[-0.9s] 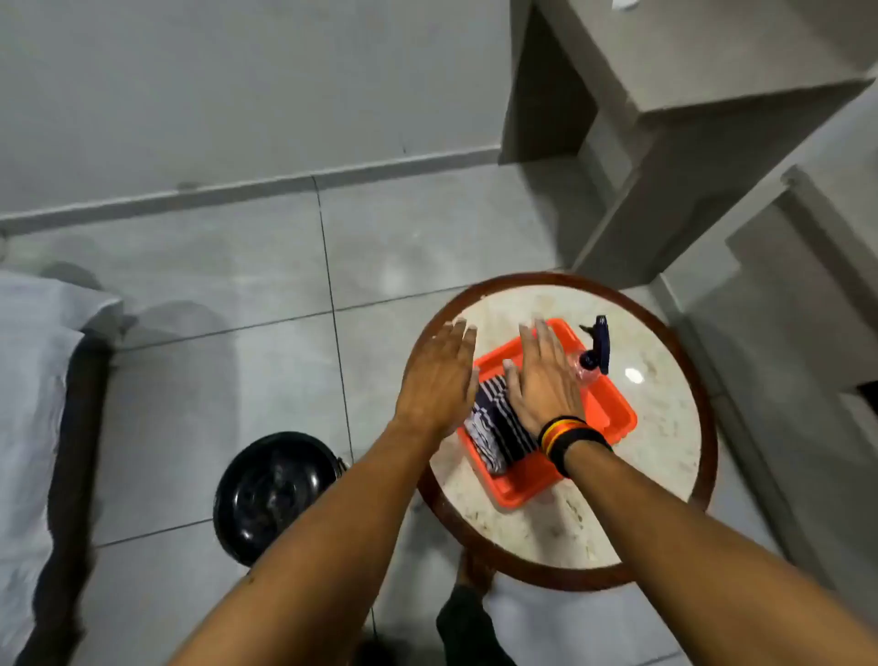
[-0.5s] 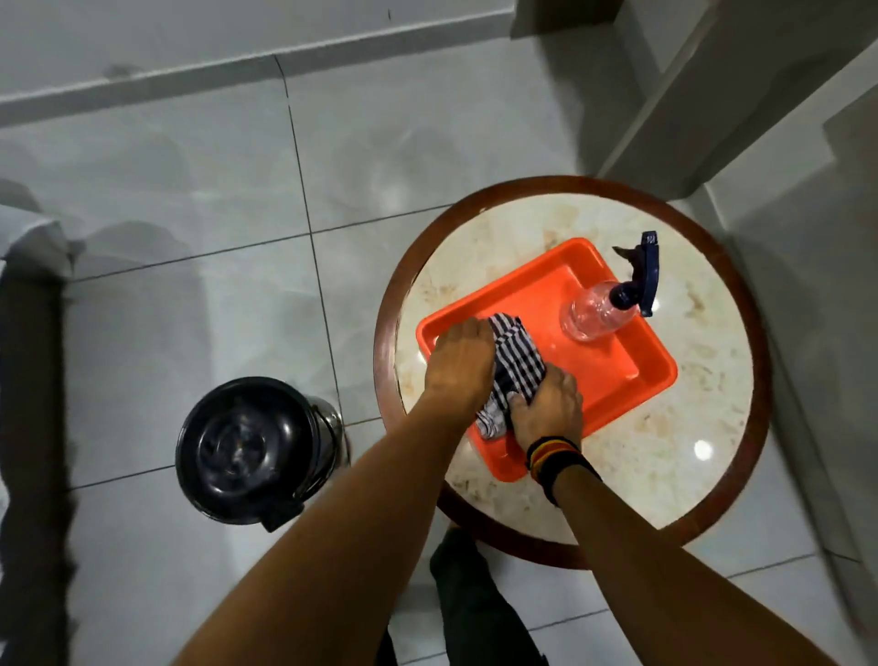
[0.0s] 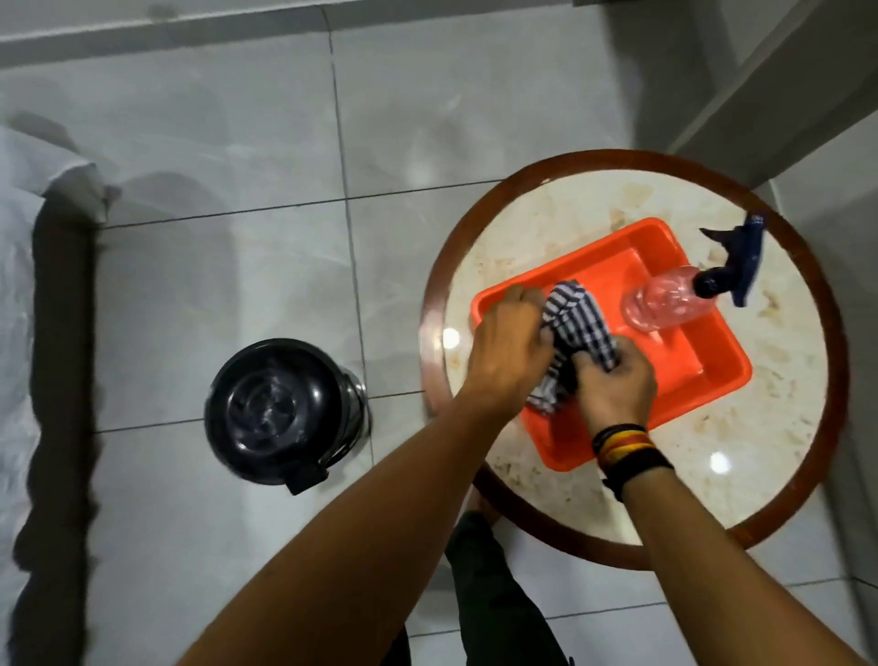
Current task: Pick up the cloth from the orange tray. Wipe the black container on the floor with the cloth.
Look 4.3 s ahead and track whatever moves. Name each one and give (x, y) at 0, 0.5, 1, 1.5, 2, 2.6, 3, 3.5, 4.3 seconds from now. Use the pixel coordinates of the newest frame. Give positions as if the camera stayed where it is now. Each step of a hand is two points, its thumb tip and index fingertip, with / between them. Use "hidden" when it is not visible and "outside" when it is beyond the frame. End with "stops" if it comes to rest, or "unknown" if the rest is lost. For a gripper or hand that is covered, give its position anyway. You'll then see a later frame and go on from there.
black and white striped cloth: (571, 341) (292, 369) (256, 425) (267, 415) (279, 421) (286, 396) (241, 418) (278, 362) (249, 407)
left hand: (542, 326)/(541, 300) (281, 371)/(273, 364) (264, 451)/(252, 448) (317, 445)/(239, 464) (312, 454)/(238, 449) (312, 470)/(238, 448) (315, 474)/(255, 454) (306, 475)/(241, 440) (318, 459)/(248, 442)
right hand: (580, 361)/(584, 356) (331, 343)/(365, 303) (272, 386)/(272, 358) (267, 435)/(276, 386) (293, 437)/(274, 405) (294, 410)/(288, 374) (246, 443)/(226, 426) (279, 359)/(291, 334) (245, 419)/(231, 403)

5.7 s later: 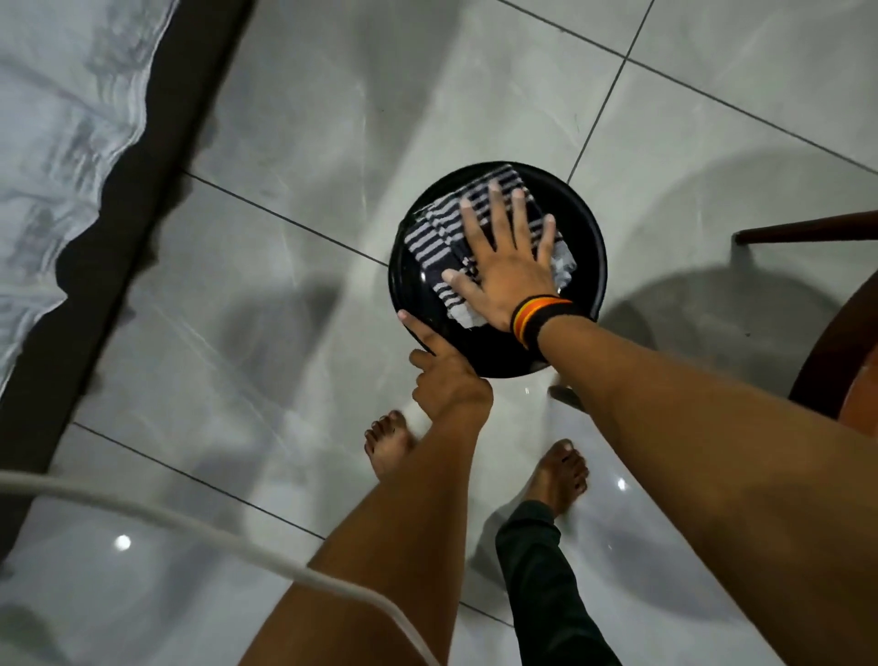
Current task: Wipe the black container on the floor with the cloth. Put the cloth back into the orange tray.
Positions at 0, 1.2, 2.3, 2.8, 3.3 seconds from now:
black and white striped cloth: (477, 242) (552, 281) (497, 291) (523, 284) outside
left hand: (473, 377)/(398, 316) (461, 367)/(388, 335) (470, 374)/(392, 310) (503, 292)/(496, 294) outside
right hand: (449, 269)/(470, 200) (545, 291)/(582, 251) (541, 275)/(601, 244) (564, 295)/(559, 295) outside

